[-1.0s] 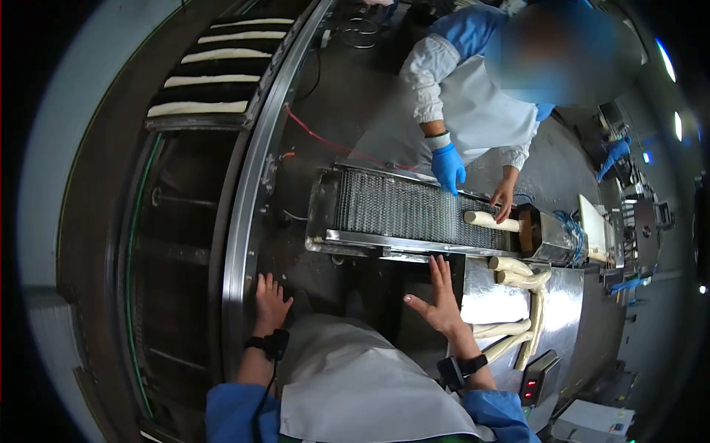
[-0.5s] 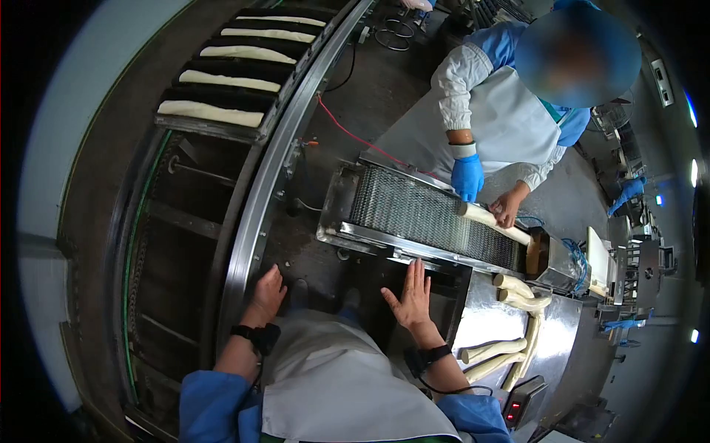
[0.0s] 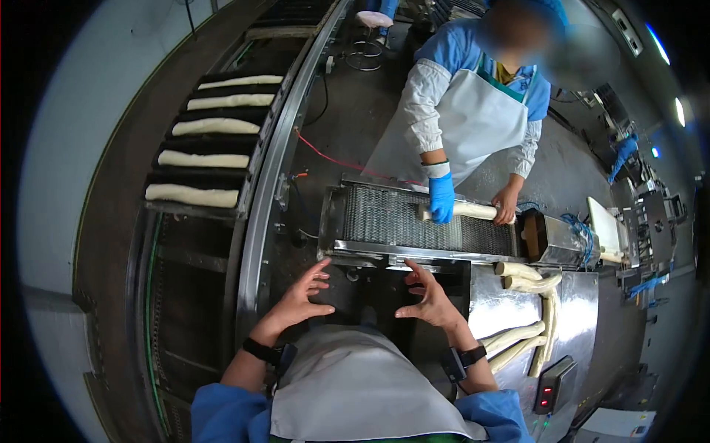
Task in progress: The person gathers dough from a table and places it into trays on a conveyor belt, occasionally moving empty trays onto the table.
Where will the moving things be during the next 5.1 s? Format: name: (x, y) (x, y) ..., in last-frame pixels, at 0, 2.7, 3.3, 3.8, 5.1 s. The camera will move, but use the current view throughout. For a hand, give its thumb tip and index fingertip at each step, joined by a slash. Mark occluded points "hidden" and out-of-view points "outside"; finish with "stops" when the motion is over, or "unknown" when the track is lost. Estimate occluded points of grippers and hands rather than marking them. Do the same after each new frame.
dough log: (513, 336) (513, 336) (513, 336) (513, 336) (159, 203)

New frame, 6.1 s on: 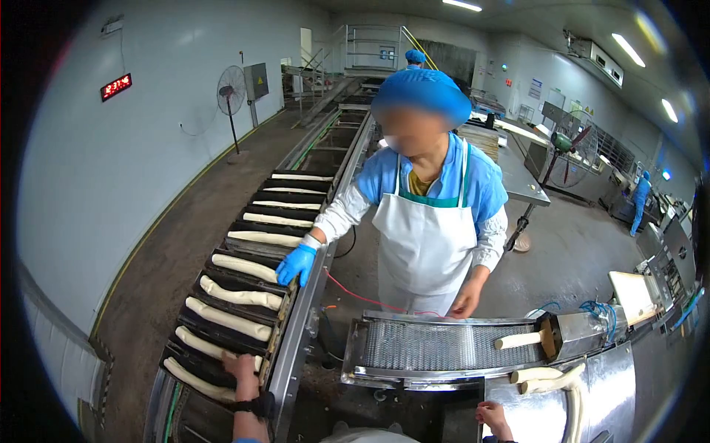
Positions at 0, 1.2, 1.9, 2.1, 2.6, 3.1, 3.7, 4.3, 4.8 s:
dough log: (213, 349) (187, 370) hidden hidden hidden hidden hidden hidden hidden
dough log: (518, 340) (497, 308) (549, 410) (582, 400) (607, 328) stops
dough log: (536, 374) (536, 374) (536, 374) (536, 374) (536, 374) (536, 374) (536, 374) (536, 374) (531, 352)
dough log: (554, 382) (554, 382) (554, 382) (554, 382) (554, 382) (554, 382) (554, 382) (554, 382) (554, 362)
dough log: (574, 414) (574, 414) (574, 414) (574, 414) (576, 390) (575, 390) (556, 379) (560, 385) (565, 397)
dough log: (577, 411) (577, 411) (577, 411) (577, 411) (571, 400) (573, 393) (570, 382) (597, 367) (597, 367)
left hand: (236, 350)/(231, 347) (223, 345)/(201, 330) (346, 287)/(344, 271) (386, 304)/(387, 288) (416, 338)/(417, 327) (418, 342)/(420, 334) (375, 328)/(376, 322) (364, 330)/(363, 323) (391, 339)/(388, 333)
right hand: (478, 409)/(479, 407) (461, 342)/(468, 328) outside outside/(534, 442) (572, 403)/(588, 398) (567, 400)/(584, 398) (544, 392)/(558, 398) (545, 400)/(568, 399) (554, 361)/(561, 345)

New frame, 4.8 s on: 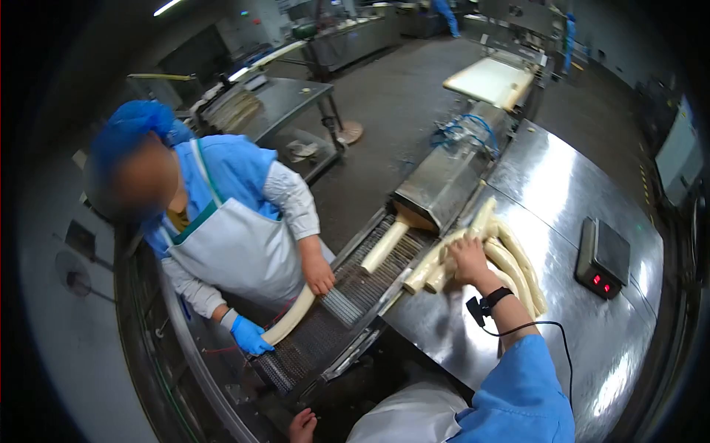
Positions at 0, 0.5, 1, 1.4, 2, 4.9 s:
dough log: (430, 262) (428, 270) (432, 268) (509, 287) (491, 262) (461, 333)
dough log: (464, 244) (466, 244) (464, 245) (520, 270) (506, 250) (499, 267)
left hand: (312, 418)/(307, 410) (314, 437)/(308, 430) outside/(304, 439) (299, 424)/(297, 418) (298, 430)/(296, 422) (283, 381)/(269, 367)
right hand: (458, 270)/(448, 248) (425, 280)/(419, 275) (429, 276)/(421, 265) (537, 311)/(548, 297) (495, 298)/(510, 271) (464, 364)/(483, 337)

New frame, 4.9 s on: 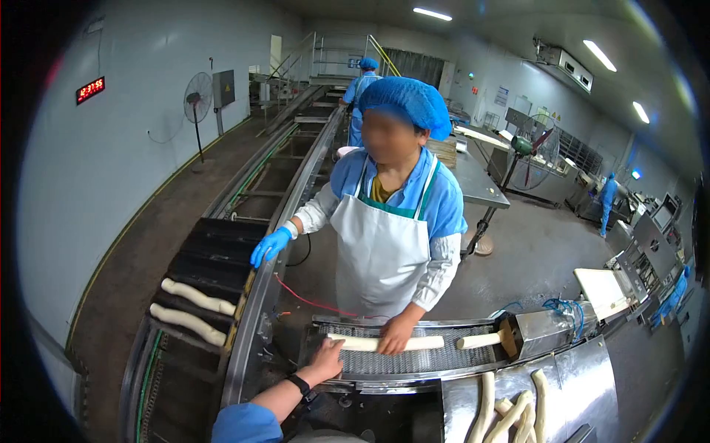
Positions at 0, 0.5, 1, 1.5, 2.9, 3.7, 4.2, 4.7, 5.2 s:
dough log: (486, 408) (486, 408) (445, 406) (199, 308) (184, 334) hidden hidden hidden hidden
dough log: (383, 344) (352, 347) (313, 347) (177, 338) (168, 356) hidden hidden hidden hidden
dough log: (510, 419) (510, 419) (510, 419) (510, 419) (510, 419) (510, 419) (510, 419) (480, 421) (497, 411)
dough log: hidden hidden hidden hidden hidden hidden (529, 421) (509, 437) (523, 405)

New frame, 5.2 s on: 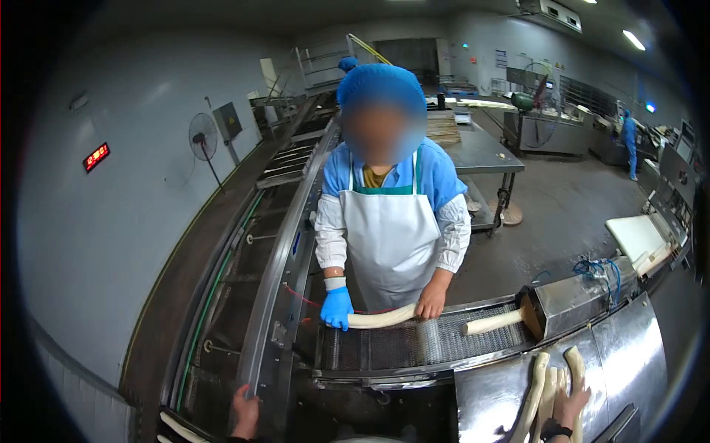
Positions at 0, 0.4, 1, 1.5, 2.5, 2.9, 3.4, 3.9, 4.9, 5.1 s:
dough log: (577, 382) (572, 379) (557, 401) stops
dough log: (548, 401) (548, 401) (525, 421) (531, 400) stops
dough log: (561, 393) (560, 392) (541, 422) (546, 403) (556, 388) (548, 401) (543, 409) stops
left hand: (256, 398)/(247, 387) (258, 394)/(252, 383) (226, 361)/(219, 353) (225, 370)/(217, 365) (229, 382)/(218, 373) (228, 381)/(215, 368) (257, 356)/(254, 336) (280, 362)/(283, 344) (278, 366)/(280, 355) (277, 366)/(281, 353)
right hand: (566, 393)/(586, 381) (553, 414)/(557, 422) outside (499, 437)/outside (510, 435)/(553, 402) outside/(540, 429) (456, 433)/(483, 406) (462, 433)/(483, 409) stops

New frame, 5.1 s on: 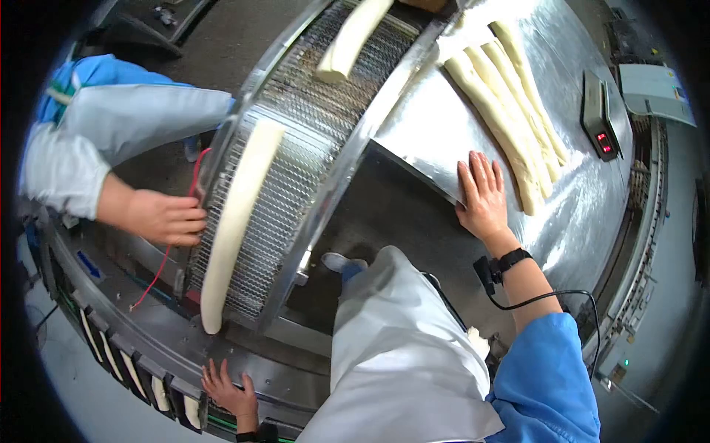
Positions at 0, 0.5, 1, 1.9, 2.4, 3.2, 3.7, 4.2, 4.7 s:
dough log: (496, 128) (496, 128) (496, 128) (496, 128) (496, 128) (491, 100) (471, 94) (70, 104) (49, 235)
dough log: (237, 221) (237, 221) (218, 282) (258, 265) (419, 103) (461, 95) (447, 95) (83, 111) (65, 260)
left hand: (240, 376)/(222, 364) (238, 379)/(209, 365) (219, 336)/(204, 327) (248, 340)/(216, 265) outside/(370, 10) (134, 334)/(119, 327) (134, 296)/(121, 279) (117, 264)/(108, 251) (113, 253)/(106, 242)
right hand: (464, 206)/(461, 163) (466, 204)/(464, 163) (468, 200)/(463, 157) (458, 198)/(452, 141) (478, 156)/(481, 139) (490, 175)/(503, 132) (470, 184)/(489, 161) unknown

